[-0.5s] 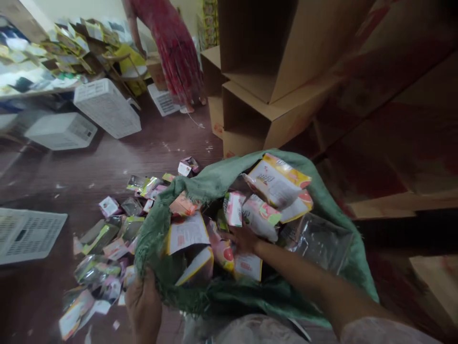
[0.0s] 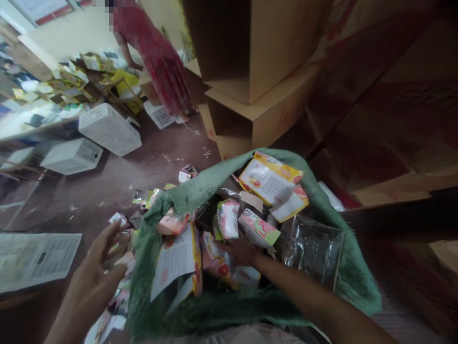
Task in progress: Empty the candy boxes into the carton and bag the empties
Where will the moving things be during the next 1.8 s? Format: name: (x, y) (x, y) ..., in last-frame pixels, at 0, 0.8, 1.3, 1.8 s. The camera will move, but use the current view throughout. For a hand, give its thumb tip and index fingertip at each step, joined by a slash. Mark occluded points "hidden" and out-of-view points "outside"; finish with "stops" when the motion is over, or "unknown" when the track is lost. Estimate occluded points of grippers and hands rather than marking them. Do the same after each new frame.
green woven sack: (250, 248) (269, 269) outside outside
left hand: (139, 248)/(132, 218) (173, 193)/(165, 172) unknown
right hand: (231, 265)/(215, 243) (250, 254)/(230, 243) outside (122, 306)/(124, 293)

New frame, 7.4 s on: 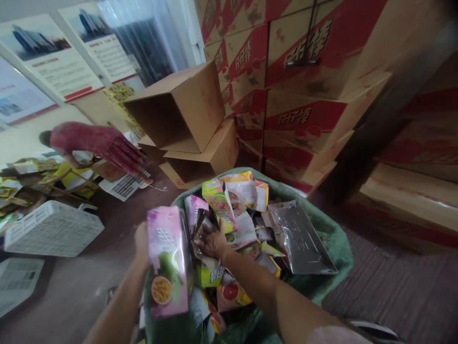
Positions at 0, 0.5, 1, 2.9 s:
pink passion fruit candy box: hidden (199, 270) (186, 274) hidden
pink candy box with clear window: (200, 220) (205, 214) (223, 235) hidden
right hand: (198, 242)/(198, 233) (205, 231)/(205, 234) (181, 297)/(186, 246) (120, 343)/(125, 327)

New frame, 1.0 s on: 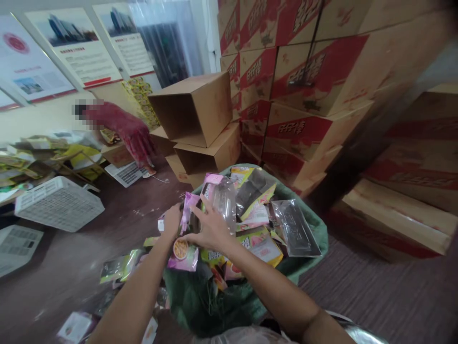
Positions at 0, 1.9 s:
left hand: (180, 207)/(182, 206) outside
right hand: (186, 236)/(193, 205) (122, 291)/(125, 281)

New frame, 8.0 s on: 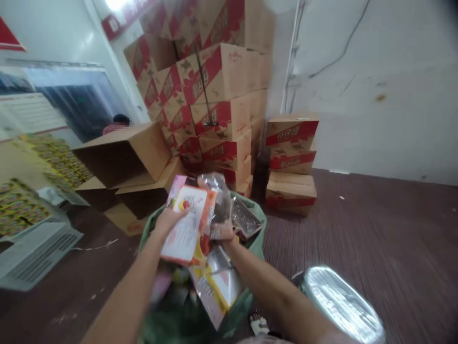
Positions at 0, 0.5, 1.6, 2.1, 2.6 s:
bunch of empty orange and yellow candy boxes: (199, 234) (206, 237) (180, 258) (181, 259) (184, 265)
left hand: (189, 208)/(182, 207) (181, 220)/(172, 213) (161, 258)/(152, 246) (161, 263)/(160, 259) (161, 260)/(159, 258)

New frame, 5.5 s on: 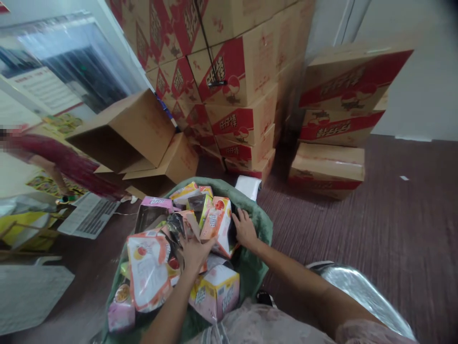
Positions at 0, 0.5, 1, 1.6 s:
green woven sack: (190, 263) (193, 255) (190, 268) (198, 254)
bunch of empty orange and white candy boxes: (179, 258) (178, 256) (179, 262) (181, 269)
left hand: (212, 241)/(198, 230) (209, 255)/(200, 237) unknown
right hand: (239, 229)/(231, 214) (239, 176)/(241, 181) (205, 208)/(205, 202) (195, 165)/(196, 166)

